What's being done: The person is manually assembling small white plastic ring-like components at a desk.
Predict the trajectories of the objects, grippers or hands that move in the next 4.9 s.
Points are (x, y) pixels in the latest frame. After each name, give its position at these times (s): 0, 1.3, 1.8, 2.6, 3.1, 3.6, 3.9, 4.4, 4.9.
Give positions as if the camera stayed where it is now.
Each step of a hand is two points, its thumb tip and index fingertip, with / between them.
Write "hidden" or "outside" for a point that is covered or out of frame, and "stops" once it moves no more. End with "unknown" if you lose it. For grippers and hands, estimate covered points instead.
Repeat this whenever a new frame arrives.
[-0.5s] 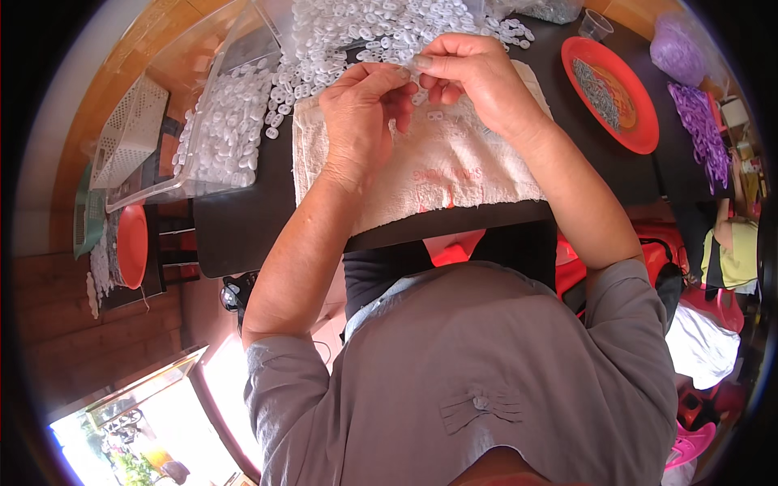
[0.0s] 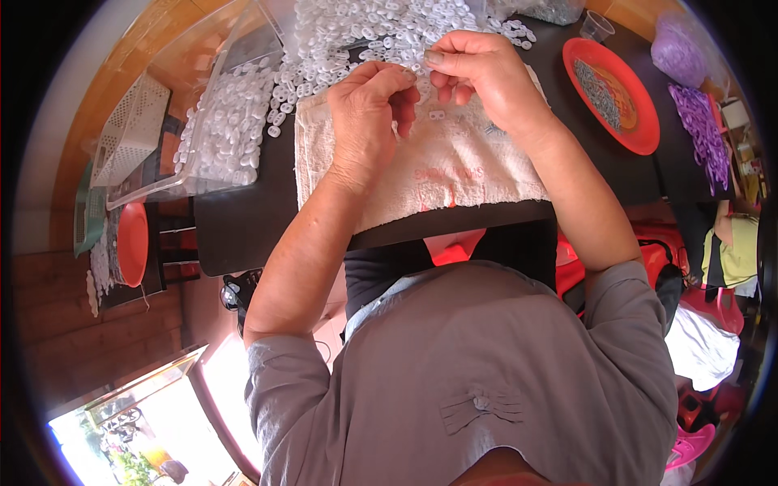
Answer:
white oval plastic component: (424, 63) (423, 61) (428, 66) (456, 116) stops
left hand: (404, 74)/(410, 79) (409, 68)/(414, 74) (419, 82)/(424, 82) (421, 80)/(424, 85) (409, 69)/(420, 76) (426, 100)/(421, 96) (441, 81)/(438, 79) stops
right hand: (428, 59)/(429, 71) (437, 52)/(433, 56) (435, 57)/(429, 60) (447, 80)/(435, 71) (435, 69)/(428, 69) (446, 45)/(445, 50) (457, 49)/(457, 54) (445, 59)/(444, 59) (445, 62)/(443, 61)

